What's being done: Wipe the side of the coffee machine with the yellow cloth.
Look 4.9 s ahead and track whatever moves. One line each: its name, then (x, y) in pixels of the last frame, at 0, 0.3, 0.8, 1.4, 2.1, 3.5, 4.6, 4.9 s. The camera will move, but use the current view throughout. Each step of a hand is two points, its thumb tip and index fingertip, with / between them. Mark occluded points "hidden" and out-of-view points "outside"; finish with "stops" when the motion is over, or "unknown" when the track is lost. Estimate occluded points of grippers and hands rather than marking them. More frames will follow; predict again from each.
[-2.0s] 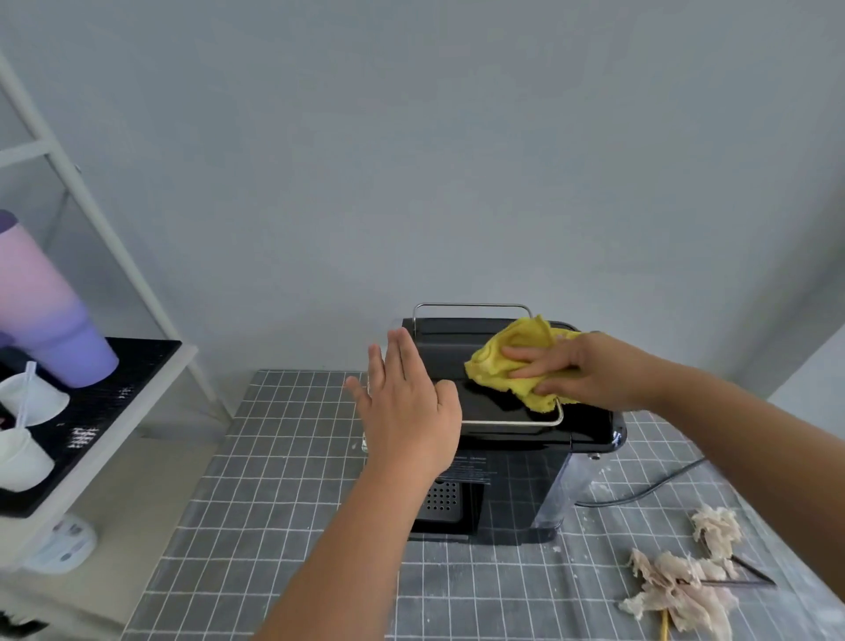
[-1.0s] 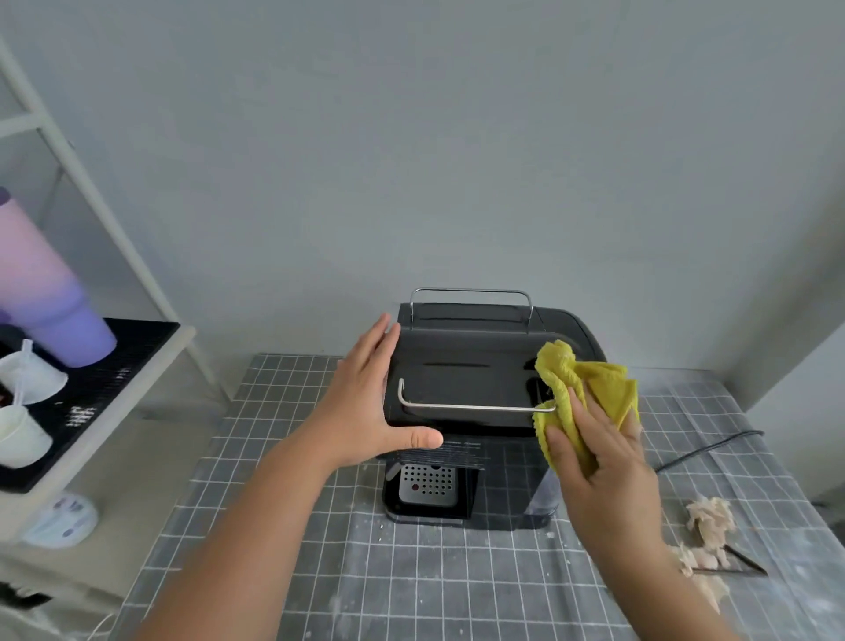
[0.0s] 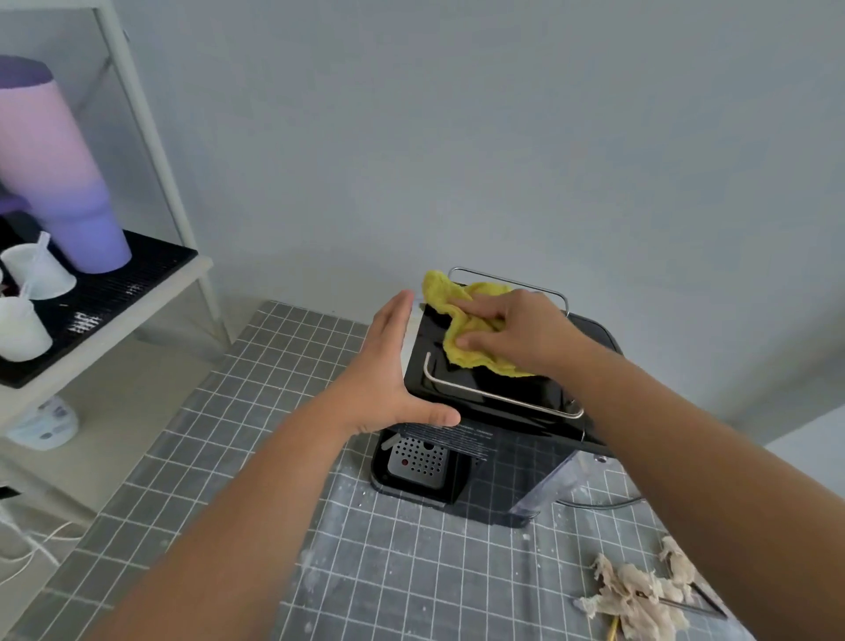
yellow cloth: (469, 324) (447, 329) (437, 315) (603, 360) (579, 312) (622, 438) (484, 505) (553, 463)
left hand: (461, 422)/(414, 288) (462, 419)/(412, 285) (459, 415)/(409, 286) (475, 339)/(437, 288) (542, 349)/(511, 288) (553, 358)/(536, 308) (522, 368)/(570, 331) (527, 369)/(569, 340)
right hand: (453, 341)/(443, 294) (427, 362)/(423, 300) (407, 338)/(421, 285) (590, 380)/(591, 345) (582, 307)/(574, 332) (632, 441)/(654, 416) (522, 498)/(497, 501) (533, 444)/(577, 473)

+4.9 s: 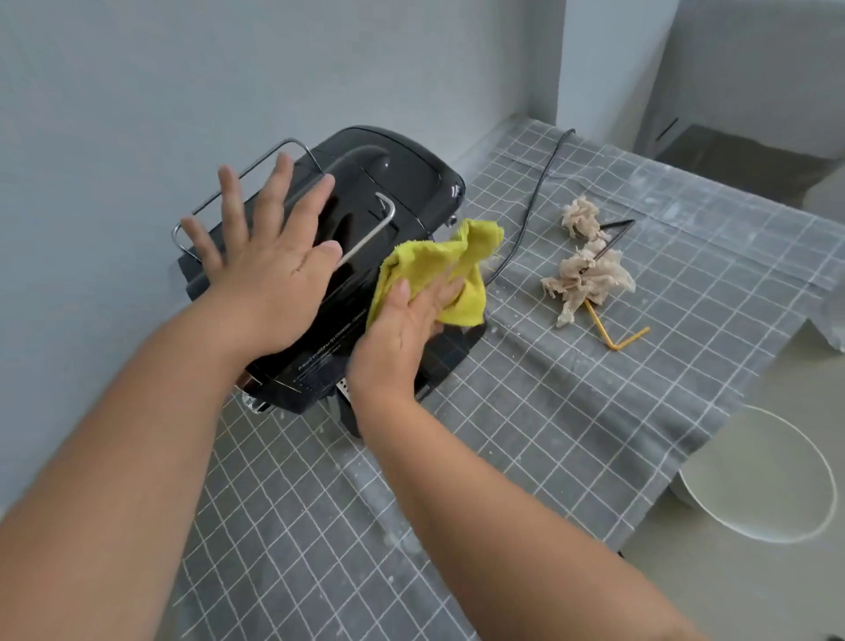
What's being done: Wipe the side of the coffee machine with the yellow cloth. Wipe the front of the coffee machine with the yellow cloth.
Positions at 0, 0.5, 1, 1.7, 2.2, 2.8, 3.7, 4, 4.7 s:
black coffee machine: (341, 278) (341, 278) (341, 278) (341, 278) (320, 285) (295, 237) (350, 311) (362, 288) (335, 308)
yellow cloth: (438, 275) (440, 296) (389, 263) (457, 330) (339, 301) (372, 66) (276, 172) (279, 168) (535, 272)
left hand: (326, 235)/(325, 170) (309, 249)/(320, 169) (303, 254)/(311, 185) (246, 204)/(198, 131) (228, 161)/(247, 172) (110, 173)/(123, 183) (335, 250)/(328, 274) (356, 283)/(351, 282) (343, 275)/(349, 294)
right hand: (410, 282)/(461, 259) (407, 303)/(458, 283) (350, 308)/(390, 249) (493, 304)/(470, 288) (320, 247)/(338, 256) (332, 57)/(354, 53) (267, 179)/(272, 152) (273, 167)/(284, 173) (526, 286)/(540, 240)

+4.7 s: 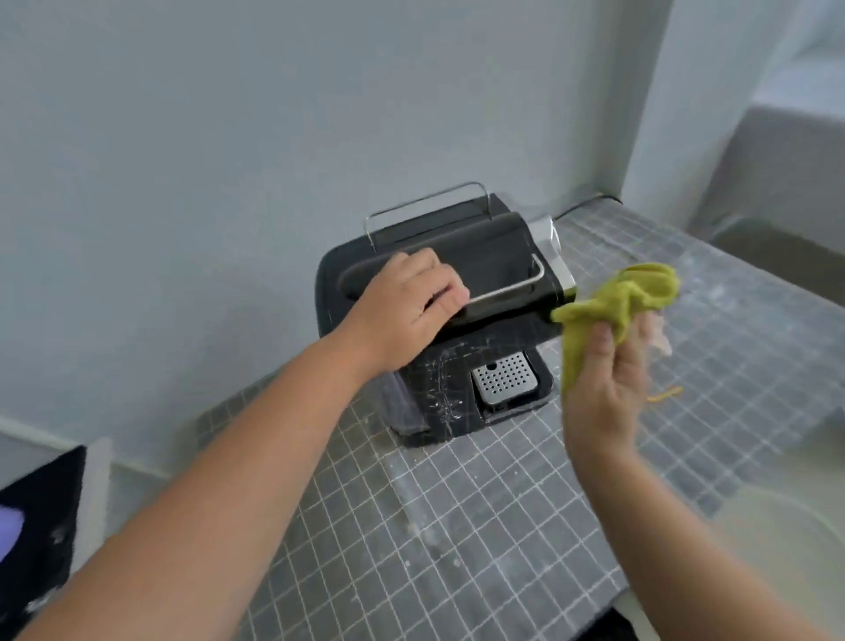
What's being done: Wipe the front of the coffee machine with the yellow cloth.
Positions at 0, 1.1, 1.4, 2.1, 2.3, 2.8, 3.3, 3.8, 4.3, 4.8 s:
yellow cloth: (610, 311) (446, 397) (431, 370) (467, 421) (416, 422) (447, 423) (498, 391) (471, 414) (446, 422) (450, 346)
left hand: (464, 288)/(457, 305) (445, 300)/(447, 312) stops
right hand: (603, 320)/(616, 287) (417, 408)/(425, 377) (391, 386)/(414, 354) (461, 410)/(491, 419) (439, 402)/(463, 417) (456, 407)/(483, 417) (490, 395)/(510, 372) (478, 416)/(472, 401) (435, 414)/(475, 409) (401, 347)/(451, 322)

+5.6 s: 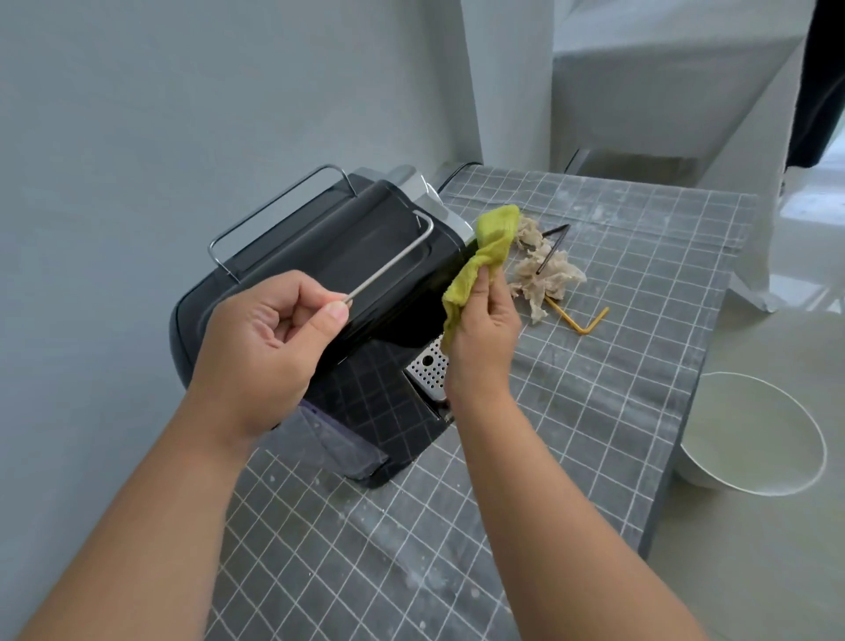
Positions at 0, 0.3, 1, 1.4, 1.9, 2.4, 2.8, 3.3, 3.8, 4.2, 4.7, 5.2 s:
yellow cloth: (481, 264) (482, 285) (477, 277) (522, 340) (494, 337) (500, 361) (500, 400) (366, 232) (373, 232) (218, 303) (214, 324) (302, 275)
left hand: (342, 302)/(351, 316) (342, 304)/(352, 314) (346, 306)/(355, 317) (345, 310)/(354, 321) (343, 307)/(350, 317) (343, 302)/(349, 315) (338, 303)/(344, 318) (206, 308)/(191, 290) (197, 336)/(182, 304) (180, 362)/(160, 317) (178, 360)/(162, 323) (185, 357)/(166, 322)
right hand: (477, 267)/(477, 242) (474, 296)/(472, 280) (470, 286)/(463, 272) (537, 317)/(531, 304) (458, 342)/(451, 333) (475, 379)/(468, 361) (514, 362)/(496, 368) (370, 244)/(347, 241) (366, 240)/(347, 241) (213, 313)/(203, 315) (231, 329)/(210, 360) (283, 288)/(254, 317)

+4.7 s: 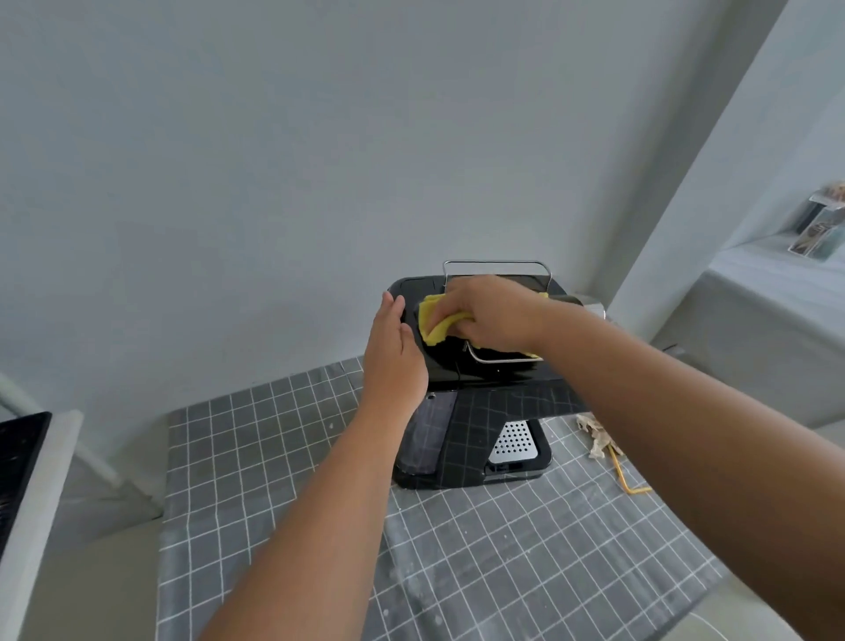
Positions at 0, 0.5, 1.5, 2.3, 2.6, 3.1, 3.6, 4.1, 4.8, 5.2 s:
black coffee machine: (478, 377) (478, 377) (478, 377) (478, 377) (478, 377) (478, 377) (478, 377) (478, 377) (499, 368) (495, 357)
yellow cloth: (442, 320) (512, 329) (598, 403) (498, 379) (490, 396) (489, 407) (574, 505) (628, 219) (534, 265) (558, 272)
left hand: (401, 323)/(399, 294) (404, 324)/(401, 294) (404, 322)/(400, 293) (404, 322)/(402, 293) (404, 322)/(402, 293) (402, 322)/(400, 294) (411, 322)/(412, 294) (511, 386)/(527, 376) (524, 355)/(526, 349) (459, 316)/(471, 327)
right hand: (449, 329)/(424, 338) (493, 326)/(465, 331) (609, 374)/(587, 342) (502, 402)/(480, 373) (480, 428)/(445, 406) (474, 431)/(442, 410) (600, 468)/(579, 451) (630, 181)/(607, 155) (489, 265)/(494, 253) (504, 249)/(519, 266)

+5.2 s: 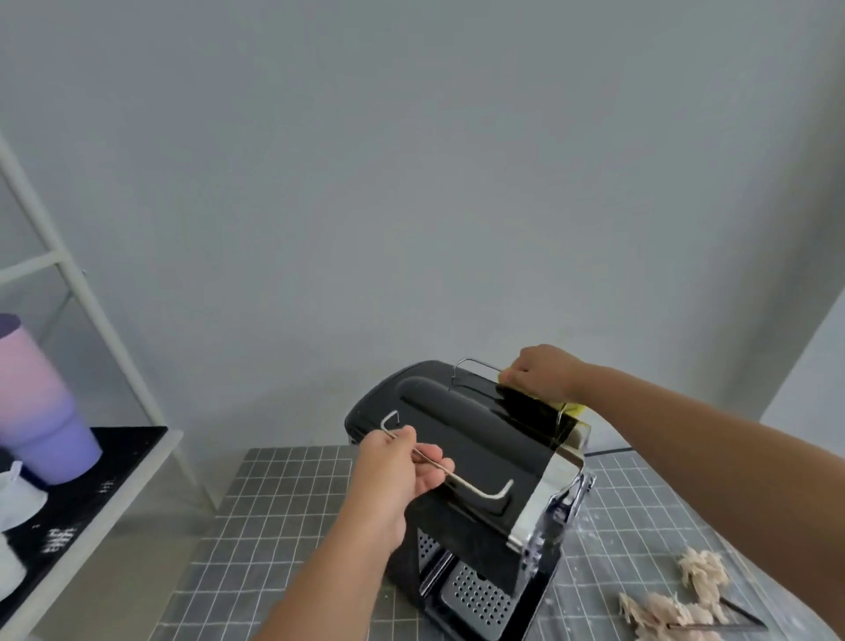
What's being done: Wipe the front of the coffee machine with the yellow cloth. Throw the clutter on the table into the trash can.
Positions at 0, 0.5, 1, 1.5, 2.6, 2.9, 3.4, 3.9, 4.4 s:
black coffee machine: (473, 482) (435, 457) (438, 479) (451, 484) (453, 472) stops
yellow cloth: (570, 407) (553, 443) (546, 468) (551, 472) outside stops
large crumpled tissue wad: (667, 619) (667, 619) (667, 619) (667, 619) (667, 619) (667, 619) (667, 619) outside (625, 625)
small crumpled tissue wad: (704, 574) (704, 574) (704, 574) (704, 574) (704, 574) (704, 574) (704, 574) (705, 574) (721, 564)
black bent straw: (737, 626) (737, 626) (737, 626) (737, 626) (737, 626) (737, 626) (737, 626) (737, 626) (698, 574)
left hand: (406, 431)/(422, 445) (358, 357)/(367, 370) (366, 380)/(379, 387) (372, 396)/(383, 402) outside outside/(433, 632) outside/(649, 615) outside/(697, 619) outside/(625, 614)
right hand: (502, 372)/(526, 392) (505, 376)/(514, 403) (509, 397)/(512, 429) (517, 401)/(520, 433) outside/(511, 625) outside outside (743, 631)/(712, 565) (728, 568)/(707, 553)

